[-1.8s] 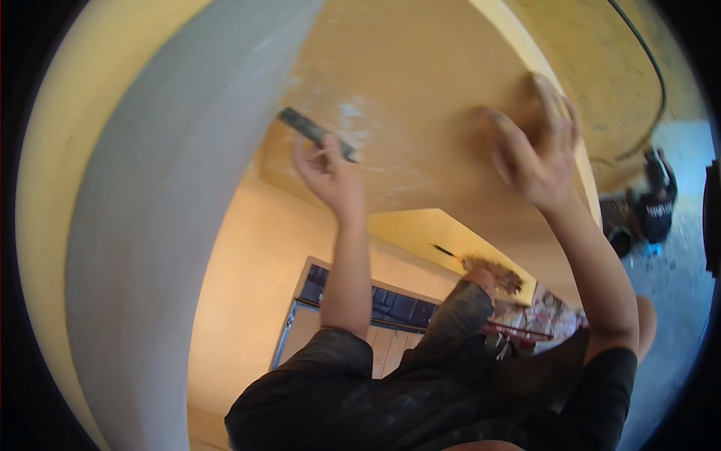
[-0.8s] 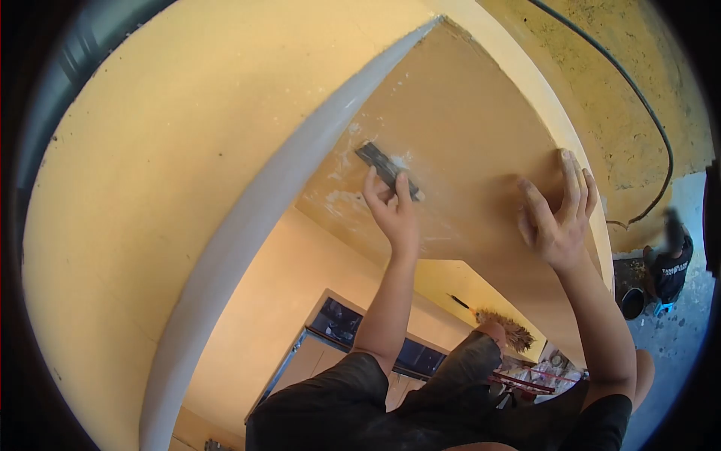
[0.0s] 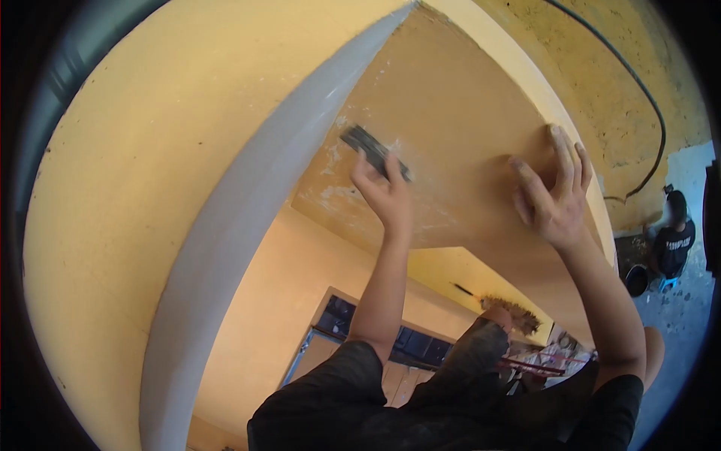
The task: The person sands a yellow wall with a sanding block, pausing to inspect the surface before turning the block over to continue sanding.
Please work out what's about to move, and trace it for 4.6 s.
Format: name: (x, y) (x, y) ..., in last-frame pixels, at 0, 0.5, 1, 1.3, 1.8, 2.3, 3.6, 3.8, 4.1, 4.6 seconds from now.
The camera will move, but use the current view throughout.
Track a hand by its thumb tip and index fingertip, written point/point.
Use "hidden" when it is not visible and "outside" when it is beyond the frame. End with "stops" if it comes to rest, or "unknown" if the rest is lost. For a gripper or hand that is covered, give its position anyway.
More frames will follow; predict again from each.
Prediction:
dark sanding block: (376, 153) (385, 153) (395, 152) (390, 141) (381, 138) (410, 203) (477, 235) (470, 236) (459, 229) (404, 180)
left hand: (400, 159)/(369, 150) (404, 158)/(372, 151) (421, 154)/(387, 144) (416, 151)/(383, 141) (404, 141)/(370, 135) (422, 210)/(395, 195) (485, 246)/(464, 227) (477, 246)/(458, 229) (467, 238)/(447, 221) (414, 182)/(387, 179)
right hand: (527, 185)/(521, 162) (529, 184)/(520, 159) (530, 183)/(524, 157) (527, 184)/(521, 161) (524, 191)/(520, 165) (519, 186)/(515, 163) (516, 194)/(524, 181) (515, 198)/(520, 182) (515, 193)/(521, 181) (518, 192)/(524, 182)

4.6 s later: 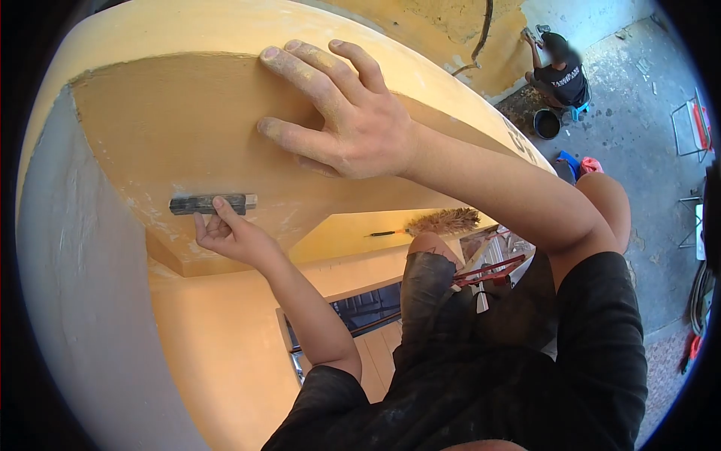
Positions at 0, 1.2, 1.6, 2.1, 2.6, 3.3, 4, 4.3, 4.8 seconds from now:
dark sanding block: (212, 204) (162, 199) (172, 197) (264, 238) (317, 240) (328, 233) (311, 234) stops
left hand: (216, 202)/(200, 213) (168, 190)/(154, 206) (173, 188)/(156, 205) (276, 241)/(248, 241) (335, 245)/(304, 237) (344, 241)/(315, 232) (325, 240)/(298, 232) stops
right hand: (294, 144)/(286, 131) (304, 148)/(282, 128) (301, 141)/(274, 122) (305, 149)/(272, 125) (303, 132)/(264, 118) (306, 145)/(280, 129) (308, 146)/(280, 127) (301, 141)/(275, 119) (294, 136)/(271, 121)

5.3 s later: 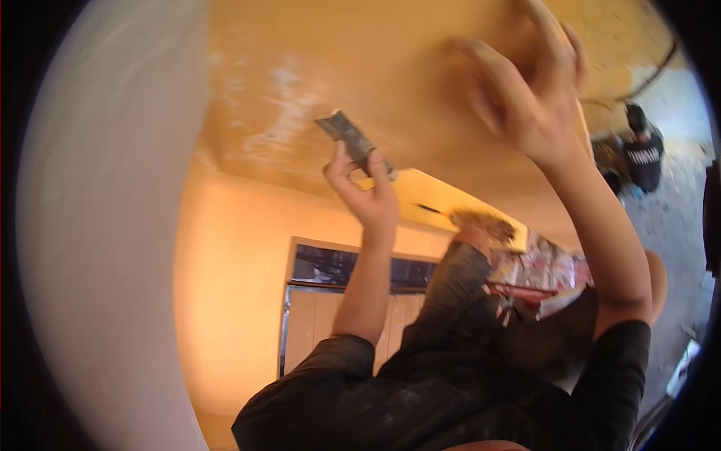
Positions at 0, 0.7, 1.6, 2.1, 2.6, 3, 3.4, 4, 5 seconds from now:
dark sanding block: (356, 144) (317, 85) (453, 192) (488, 227) (478, 226) (470, 226) (470, 226) (469, 227) (458, 226)
left hand: (372, 154)/(338, 144) (341, 98)/(299, 96) unknown

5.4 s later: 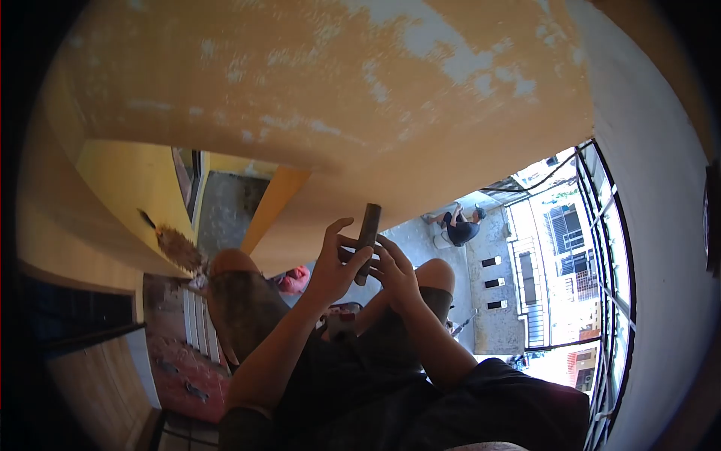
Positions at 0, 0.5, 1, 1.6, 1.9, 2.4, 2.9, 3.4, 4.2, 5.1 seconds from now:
dark sanding block: (367, 242) (447, 200) (538, 145) (526, 125) (540, 115) (549, 106) (554, 104) (533, 120) (529, 107) (529, 100)
left hand: (370, 252)/(352, 220) (447, 217)/(441, 195) (406, 189)/(396, 159) (359, 173)/(347, 141) (358, 174)/(346, 140) (356, 178)/(344, 146) (440, 154)/(442, 109) (412, 158)/(415, 112) (382, 160)/(372, 108) (385, 168)/(387, 114)
right hand: (380, 251)/(370, 238) (439, 231)/(443, 203) (509, 161)/(539, 149) (500, 129)/(533, 127) (515, 117)/(550, 118) (509, 114)/(546, 112) (511, 116)/(548, 113) (505, 126)/(541, 122) (495, 116)/(532, 110) (483, 113)/(524, 109)

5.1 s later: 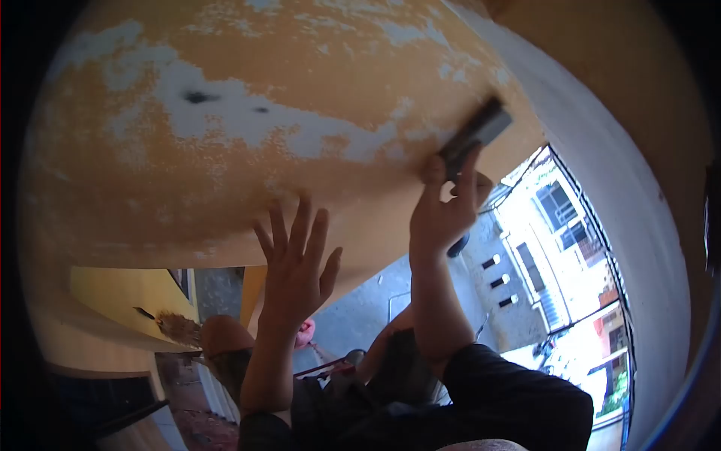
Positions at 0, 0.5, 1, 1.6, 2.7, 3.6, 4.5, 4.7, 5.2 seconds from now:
dark sanding block: (473, 138) (396, 239) (391, 242) (409, 231) (467, 161) (484, 138) (483, 136) (481, 141) (471, 142)
right hand: (426, 168)/(469, 150) (376, 266)/(405, 241) (373, 271)/(399, 244) (386, 259)/(416, 234) (435, 175)/(475, 156) (443, 165)/(483, 144) (439, 165)/(479, 145) (436, 170)/(474, 148) (433, 168)/(473, 145)

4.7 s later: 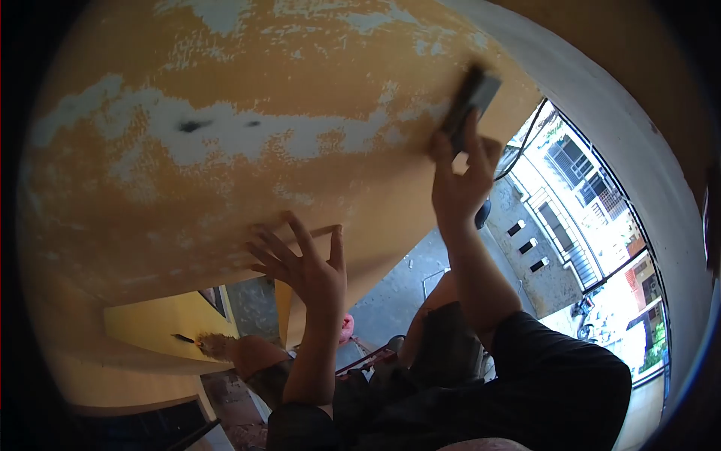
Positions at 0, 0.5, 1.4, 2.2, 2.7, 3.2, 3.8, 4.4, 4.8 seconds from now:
dark sanding block: (469, 109) (458, 113) (472, 100) (470, 104) (473, 97) (473, 98) (450, 125) (448, 113) (454, 92)
right hand: (430, 147)/(464, 118) (426, 146)/(461, 116) (434, 135)/(470, 107) (433, 137)/(472, 108) (435, 135)/(471, 106) (433, 130)/(472, 103) (423, 148)/(459, 116) (412, 137)/(453, 104) (411, 132)/(450, 97)

